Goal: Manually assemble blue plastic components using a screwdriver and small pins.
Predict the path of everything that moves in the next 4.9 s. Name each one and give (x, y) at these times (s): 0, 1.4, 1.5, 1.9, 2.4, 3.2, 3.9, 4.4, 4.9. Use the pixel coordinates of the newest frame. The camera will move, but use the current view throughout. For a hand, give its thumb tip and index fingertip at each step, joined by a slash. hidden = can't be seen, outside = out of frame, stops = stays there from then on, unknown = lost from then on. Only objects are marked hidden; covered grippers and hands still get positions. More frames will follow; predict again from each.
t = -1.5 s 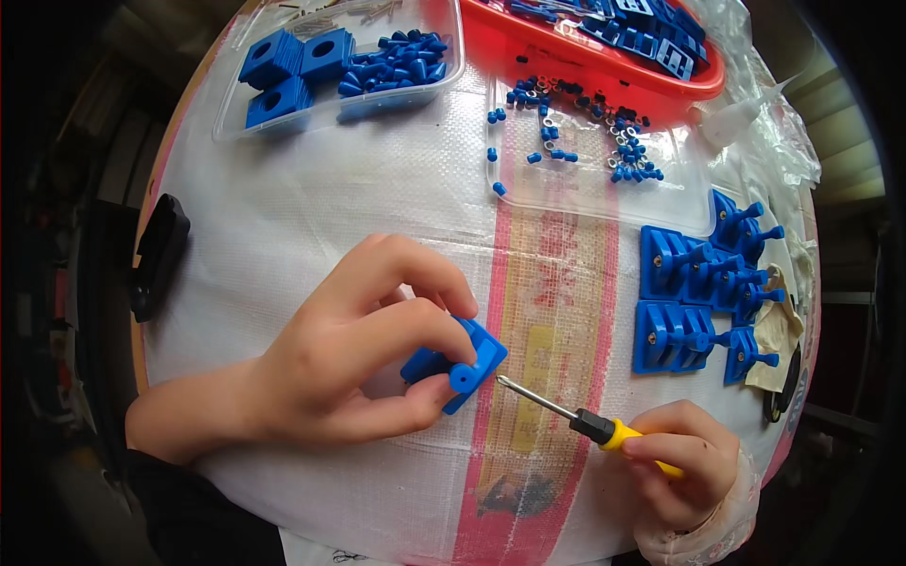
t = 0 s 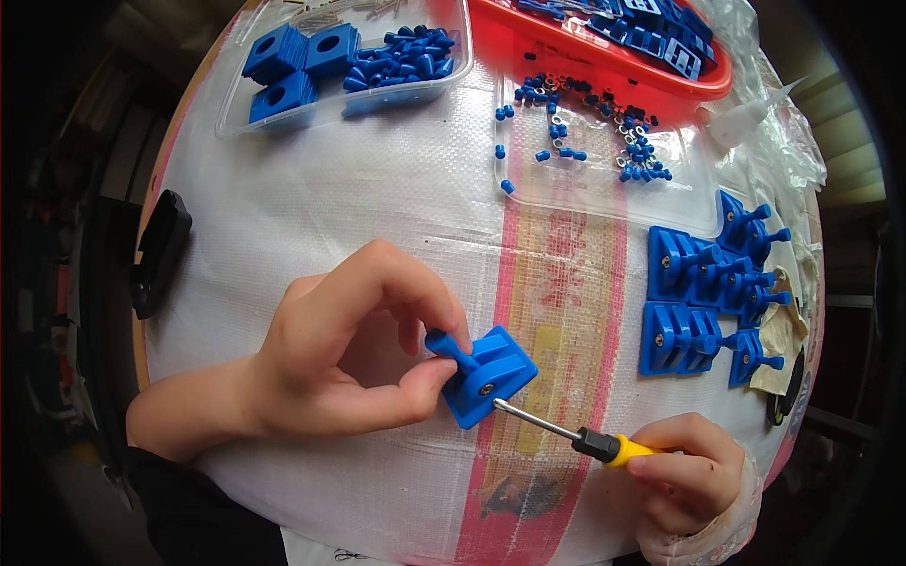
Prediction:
blue plastic lever assembly: (484, 374) (470, 388) (469, 388) (467, 389) (455, 380) (466, 380) (449, 395) (439, 404) (439, 406)
yellow and black screwdriver: (595, 444) (584, 426) (585, 426) (579, 428) (570, 427) (573, 425) (594, 466) (571, 472) (601, 483)
left hand: (417, 366)/(432, 321) (470, 418)/(480, 372) (470, 419)/(480, 373) (470, 419)/(480, 374) (460, 417)/(473, 368) (465, 397)/(480, 363) (454, 400)/(460, 379) (448, 398)/(449, 385) (444, 405)/(449, 389)
right hand: (630, 484)/(624, 459) (612, 463)/(607, 438) (605, 456)/(609, 434) (598, 462)/(613, 430) (595, 454)/(604, 437) (593, 461)/(607, 440) (599, 503)/(617, 469) (597, 499)/(602, 488) (619, 505)/(646, 513)

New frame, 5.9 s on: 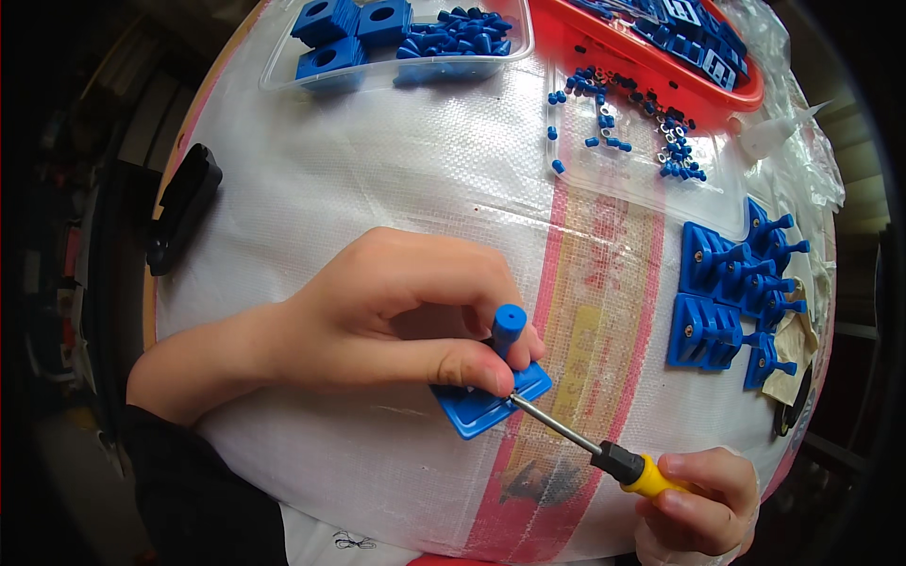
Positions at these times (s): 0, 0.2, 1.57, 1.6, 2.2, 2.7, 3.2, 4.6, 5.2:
blue plastic lever assembly: (491, 391) (489, 398) (478, 403) (478, 403) (475, 405) (496, 379) (480, 346) (481, 319) (508, 317)
yellow and black screwdriver: (617, 461) (614, 467) (599, 475) (599, 475) (595, 478) (607, 476) (612, 471) (633, 466) (626, 451)
left hand: (495, 408)/(499, 369) (492, 415)/(500, 370) (486, 406)/(487, 371) (487, 406)/(486, 370) (484, 407)/(481, 374) (506, 394)/(505, 360) (497, 310)/(487, 330) (468, 308)/(478, 286) (485, 342)/(533, 323)
right hand: (635, 498)/(655, 499) (645, 504)/(656, 501) (632, 507)/(623, 509) (633, 508)/(621, 510) (641, 502)/(608, 520) (637, 505)/(635, 506) (639, 500)/(638, 502) (649, 494)/(643, 510) (644, 482)/(640, 495)

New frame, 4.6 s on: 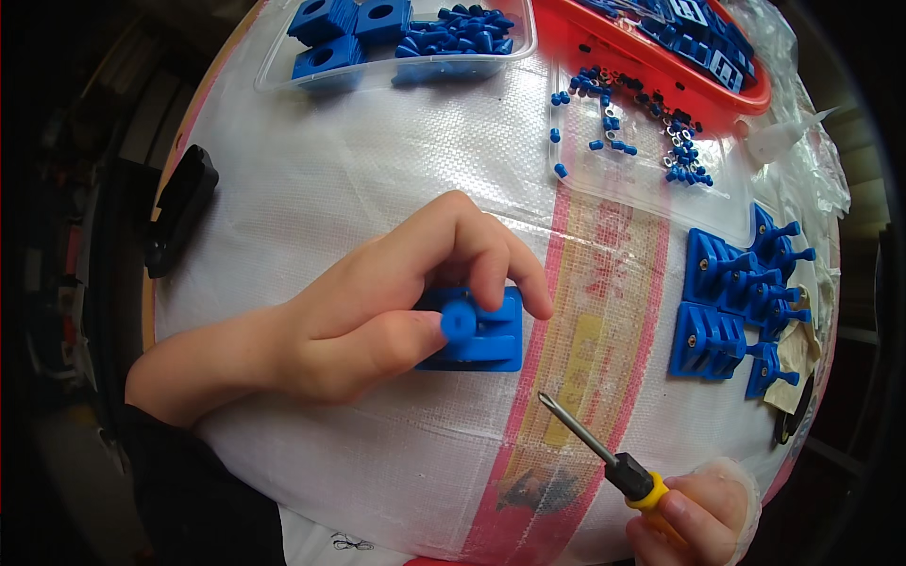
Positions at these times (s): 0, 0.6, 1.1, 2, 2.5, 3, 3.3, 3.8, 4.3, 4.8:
blue plastic lever assembly: (474, 331) (502, 329) (512, 343) (507, 342) (504, 352) (507, 359) (506, 358) (511, 359) (512, 353) (486, 377)
yellow and black screwdriver: (628, 477) (622, 461) (618, 463) (619, 452) (613, 463) (612, 469) (613, 459) (614, 452) (616, 447) (592, 455)
left hand: (460, 320)/(471, 297) (478, 355)/(528, 335) (484, 367)/(523, 342) (481, 390)/(515, 339) (474, 402)/(509, 361) (474, 407)/(500, 385) (472, 404)/(502, 381) (474, 411)/(492, 388) (478, 402)/(500, 364) (493, 400)/(508, 369)
right hand: (645, 504)/(638, 522) (640, 492)/(635, 506) (633, 493)/(634, 505) (636, 488)/(625, 504) (630, 498)/(612, 513) (631, 514)/(639, 520) (642, 504)/(662, 484) (647, 505)/(662, 446) (628, 509)/(655, 446) (617, 496)/(638, 460)

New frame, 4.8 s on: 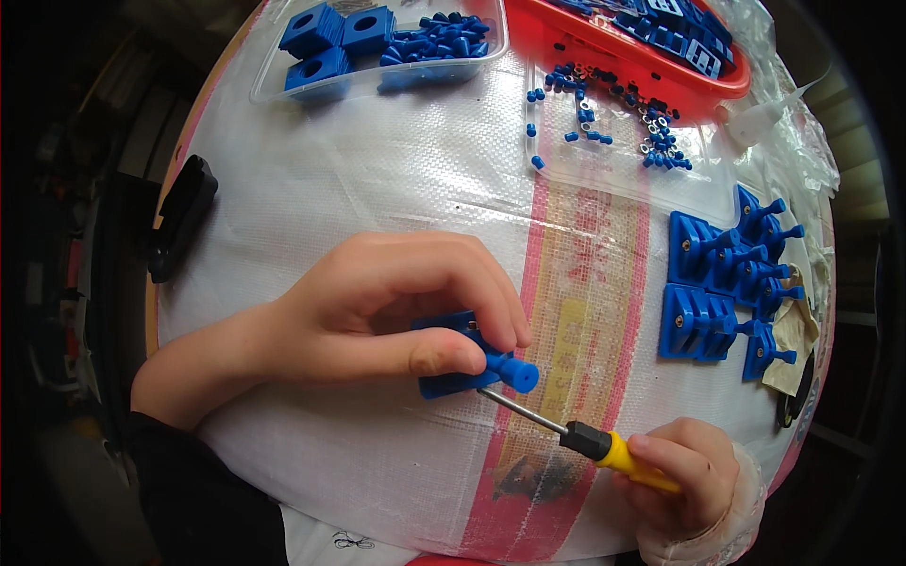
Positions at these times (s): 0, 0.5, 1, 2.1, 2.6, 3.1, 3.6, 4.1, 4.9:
blue plastic lever assembly: (470, 357) (471, 351) (486, 341) (492, 356) (490, 352) (490, 338) (495, 329) (488, 328) (488, 332)
yellow and black screwdriver: (586, 440) (592, 436) (610, 426) (612, 430) (606, 436) (609, 418) stops
left hand: (477, 377)/(492, 349) (446, 357)/(504, 338) (450, 372)/(513, 328) (472, 396)/(494, 384) (470, 394)/(493, 382) (478, 379)/(507, 344) (479, 349)/(512, 326) (479, 353)/(511, 310) (468, 362)/(518, 303)
right hand: (615, 482)/(632, 442) (620, 478)/(641, 433) (632, 472)/(658, 432) (637, 484)/(657, 420) (621, 489)/(647, 433) (620, 481)/(648, 409) (622, 479)/(649, 406) (628, 475)/(651, 422) (637, 464)/(664, 417)

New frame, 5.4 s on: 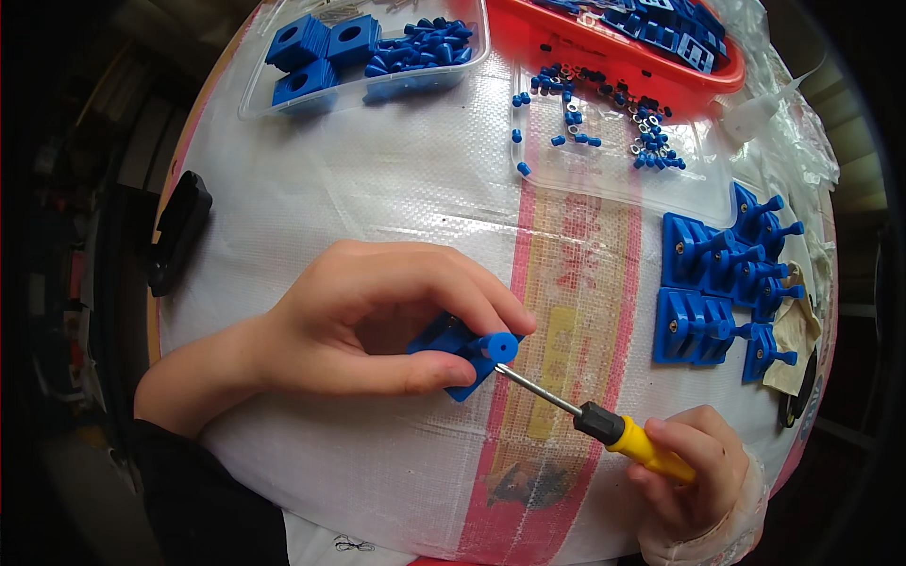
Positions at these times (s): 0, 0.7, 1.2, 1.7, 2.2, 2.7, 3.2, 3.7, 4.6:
blue plastic lever assembly: (467, 351) (478, 347) (475, 348) (472, 346) (436, 332) (440, 344) (431, 340) (454, 333) (458, 330)
yellow and black screwdriver: (599, 424) (595, 434) (595, 434) (596, 426) (595, 428) (596, 431) (564, 438) (586, 420) (596, 412)
left hand: (459, 387)/(491, 347) (458, 396)/(476, 375) (463, 393)/(490, 344) (463, 389)/(491, 329) (433, 308)/(462, 318) (437, 324)/(447, 331) (416, 328)/(447, 326) (442, 410)/(469, 303) (460, 434)/(482, 297)
right hand: (625, 476)/(647, 425) (618, 492)/(640, 429) (611, 487)/(645, 427) (627, 482)/(643, 416) (621, 484)/(642, 425) (633, 477)/(639, 431) (619, 480)/(621, 438) (629, 470)/(638, 424) (642, 467)/(643, 420)

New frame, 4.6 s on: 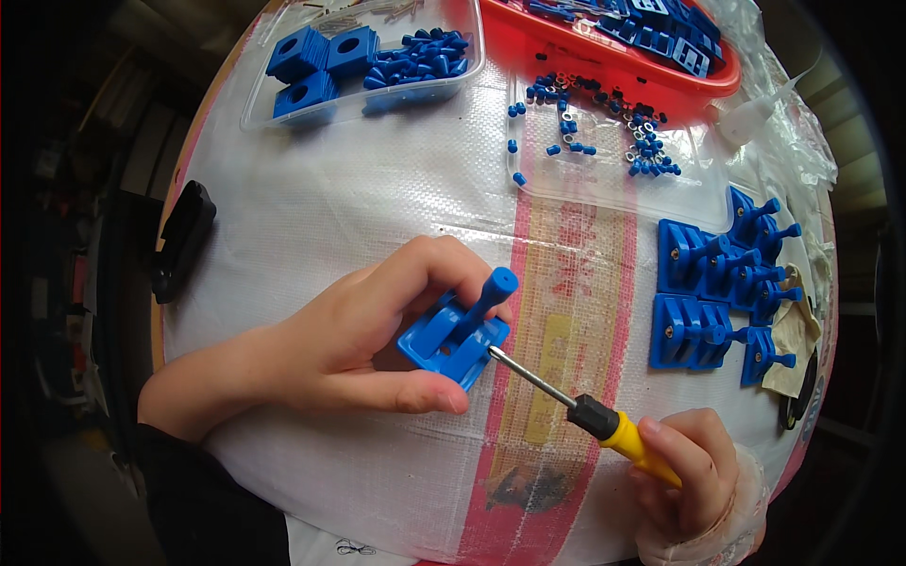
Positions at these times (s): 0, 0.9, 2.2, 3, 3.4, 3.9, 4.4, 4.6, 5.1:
blue plastic lever assembly: (454, 338) (460, 350) (457, 351) (441, 345) (444, 347) (431, 351) (418, 350) (410, 358) (418, 367)
yellow and black screwdriver: (593, 417) (585, 428) (579, 434) (585, 433) (592, 440) (617, 448) (617, 438) (614, 440) (608, 436)
left hand: (456, 439)/(478, 306) (457, 426)/(474, 358) (463, 361)/(482, 339) (459, 373)/(472, 358) (458, 377)/(469, 360) (447, 384)/(468, 370) (441, 383)/(461, 366) (439, 394)/(460, 373) (432, 397)/(459, 373)
right hand: (640, 471)/(639, 425) (622, 480)/(635, 423) (618, 486)/(629, 428) (617, 485)/(633, 427) (627, 494)/(640, 436) (643, 501)/(666, 443) (648, 486)/(662, 439) (655, 481)/(660, 443) (659, 471)/(656, 456)

